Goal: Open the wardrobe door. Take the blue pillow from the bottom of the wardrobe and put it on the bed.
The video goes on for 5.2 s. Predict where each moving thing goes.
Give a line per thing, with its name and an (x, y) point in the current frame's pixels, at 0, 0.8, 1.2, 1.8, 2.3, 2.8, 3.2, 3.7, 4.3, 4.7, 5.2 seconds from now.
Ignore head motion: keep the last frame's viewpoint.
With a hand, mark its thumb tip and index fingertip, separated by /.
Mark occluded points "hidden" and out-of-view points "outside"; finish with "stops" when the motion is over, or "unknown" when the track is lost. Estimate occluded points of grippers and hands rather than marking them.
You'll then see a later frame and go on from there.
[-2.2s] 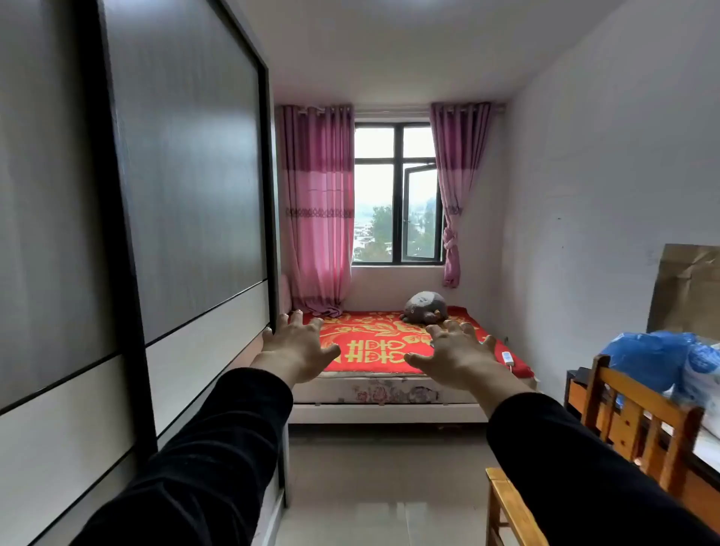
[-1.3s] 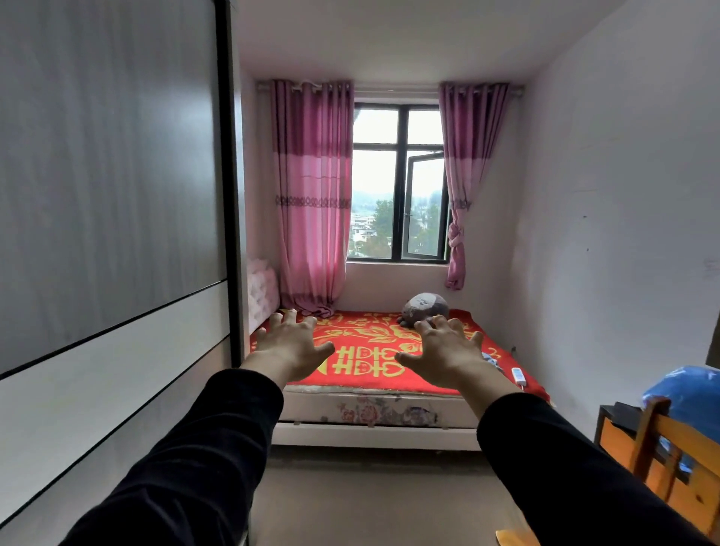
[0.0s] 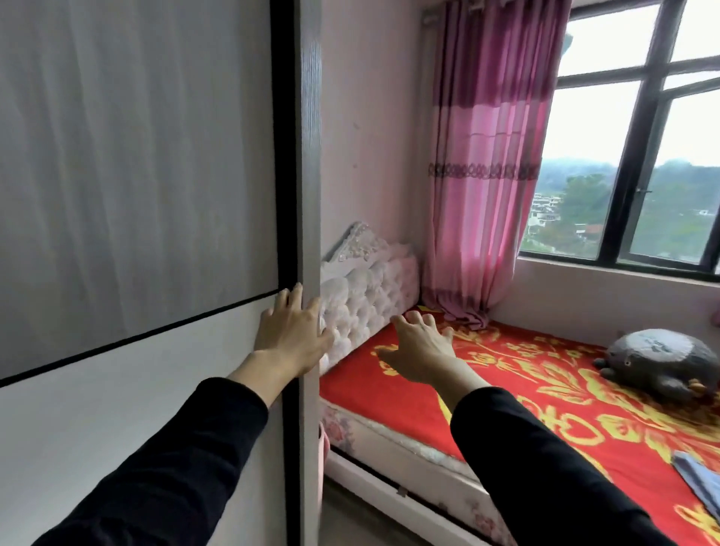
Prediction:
gray sliding wardrobe door with white stripe: (141, 265) (141, 265) (8, 283) outside outside hidden hidden hidden hidden hidden hidden
left hand: (331, 322)/(318, 291) (223, 304)/(209, 258) (198, 310)/(179, 271) (142, 325)/(122, 281) outside outside unknown
right hand: (375, 346)/(392, 318) (257, 299)/(250, 247) (244, 318)/(227, 251) (192, 330)/(177, 257) (67, 320)/(40, 249) outside unknown

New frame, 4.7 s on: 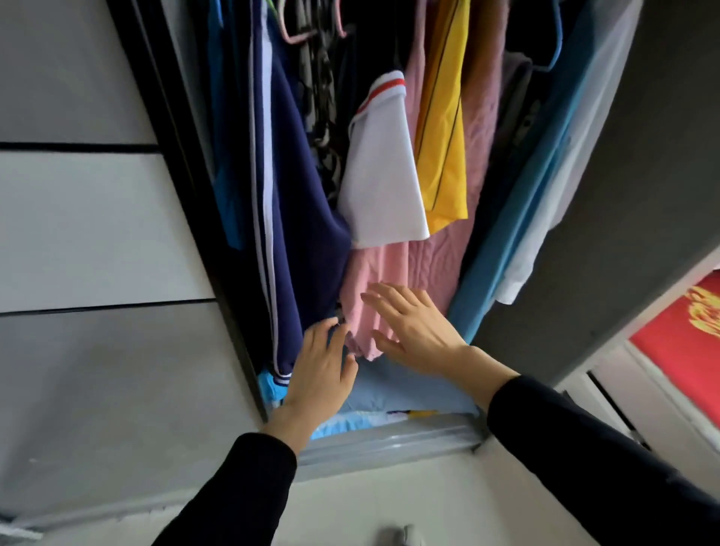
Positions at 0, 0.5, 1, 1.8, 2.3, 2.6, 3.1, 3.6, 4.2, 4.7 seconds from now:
blue pillow: (388, 388) (388, 388) (388, 388) (382, 367) (407, 372) (424, 403) (516, 472) outside outside outside
left hand: (349, 352)/(346, 326) (401, 389)/(397, 382) (377, 382)/(371, 373) (365, 369)/(363, 362) (364, 357)/(364, 364) (369, 392)/(372, 390) (450, 429)/(454, 433) (703, 509)/(693, 517) outside outside
right hand: (374, 331)/(365, 297) (433, 386)/(427, 363) (408, 380)/(410, 362) (409, 370)/(408, 361) (426, 368)/(422, 365) (443, 414)/(441, 413) (565, 486)/(571, 500) outside outside outside

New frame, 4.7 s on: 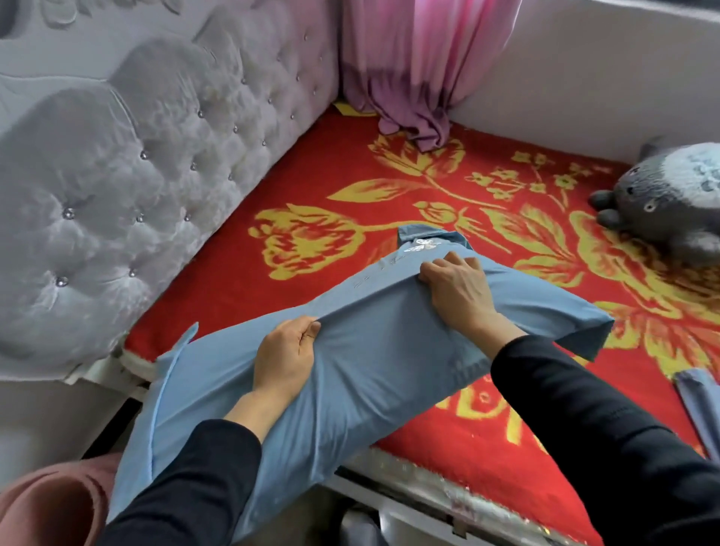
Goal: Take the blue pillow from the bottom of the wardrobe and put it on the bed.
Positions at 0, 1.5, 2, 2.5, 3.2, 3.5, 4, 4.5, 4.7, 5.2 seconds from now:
blue pillow: (360, 355) (366, 308) (349, 267) (318, 174) (338, 130) (338, 143) (341, 151) stops
left hand: (315, 319)/(316, 332) (338, 304)/(317, 279) (339, 256)/(325, 225) (304, 169)/(303, 163) (322, 163)/(314, 153) (325, 175)/(318, 160) (309, 198)/(309, 188) (293, 210)/(292, 202) (279, 252)/(273, 243) (201, 518)/(176, 490)
right hand: (428, 274)/(429, 282) (387, 343)/(432, 352) (379, 275)/(428, 280) (349, 184)/(377, 177) (337, 174)/(355, 159) (336, 185)/(351, 167) (341, 218)/(346, 202) (320, 225)/(327, 210) (311, 266)/(316, 243) (241, 510)/(231, 451)

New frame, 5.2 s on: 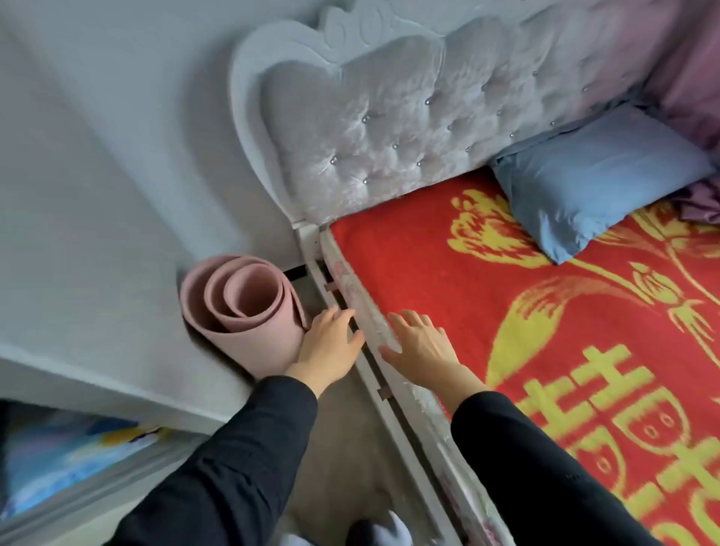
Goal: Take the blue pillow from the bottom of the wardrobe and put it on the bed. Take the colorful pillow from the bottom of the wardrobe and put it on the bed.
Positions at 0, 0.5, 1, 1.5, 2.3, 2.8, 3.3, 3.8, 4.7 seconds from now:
colorful feather-print pillow: (68, 456) (68, 456) (68, 456) (68, 456) (62, 427) (42, 465) (56, 459) outside outside
left hand: (359, 327)/(351, 305) (48, 523)/(53, 489) outside (89, 454)/(82, 442) (103, 426)/(113, 421) (93, 463)/(85, 467) (91, 441)/(98, 436) (37, 458)/(45, 461) outside
right hand: (380, 343)/(391, 309) (94, 525)/(119, 474) (24, 503)/(50, 464) (129, 435)/(137, 411) (159, 399)/(159, 387) (144, 434)/(148, 416) (152, 421)/(154, 410) (110, 438)/(117, 434) outside

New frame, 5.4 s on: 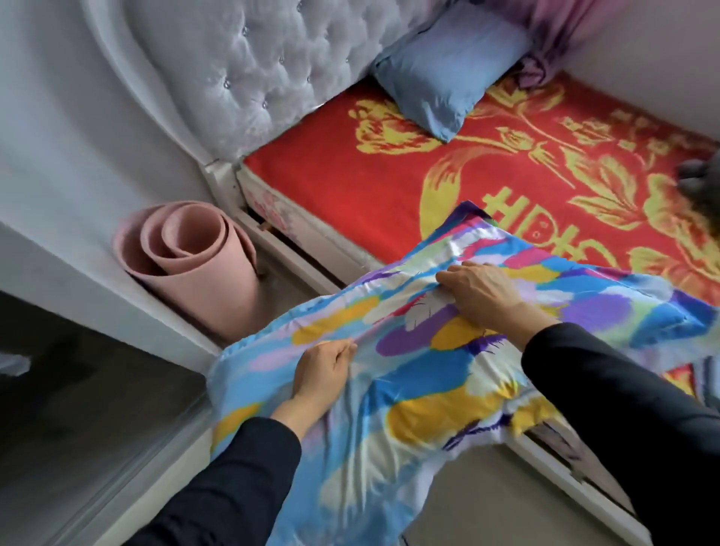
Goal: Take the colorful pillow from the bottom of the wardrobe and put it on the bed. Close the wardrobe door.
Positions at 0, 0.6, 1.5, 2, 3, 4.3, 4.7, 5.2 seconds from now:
colorful feather-print pillow: (399, 366) (386, 188) (382, 188) (379, 199) (346, 153) (343, 160) stops
left hand: (352, 339)/(346, 362) (368, 156)/(361, 176) (371, 165)/(368, 146) (363, 170)/(359, 142) (327, 97)/(323, 76) (328, 193)/(318, 183) (229, 312)/(215, 299) outside
right hand: (454, 282)/(446, 285) (443, 131)/(439, 131) (405, 183)/(422, 180) (398, 201)/(427, 195) (380, 127)/(395, 116) (349, 195)/(350, 177) (271, 308)/(264, 284) outside

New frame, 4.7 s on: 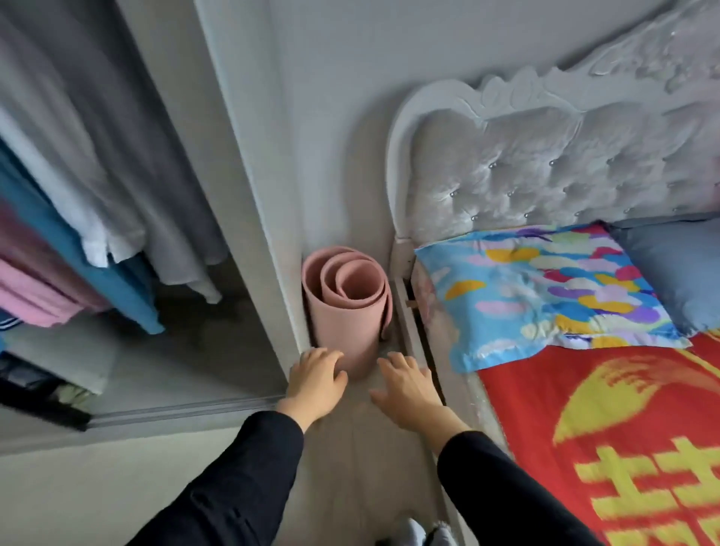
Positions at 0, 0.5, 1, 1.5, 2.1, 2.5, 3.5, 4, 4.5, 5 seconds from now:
gray sliding wardrobe door with white stripe: (28, 417) (28, 417) (28, 417) (28, 417) outside outside outside outside outside outside
left hand: (344, 367)/(341, 349) outside outside outside outside outside outside outside outside outside
right hand: (373, 388)/(381, 364) (29, 397)/(49, 349) outside outside outside outside outside outside outside outside

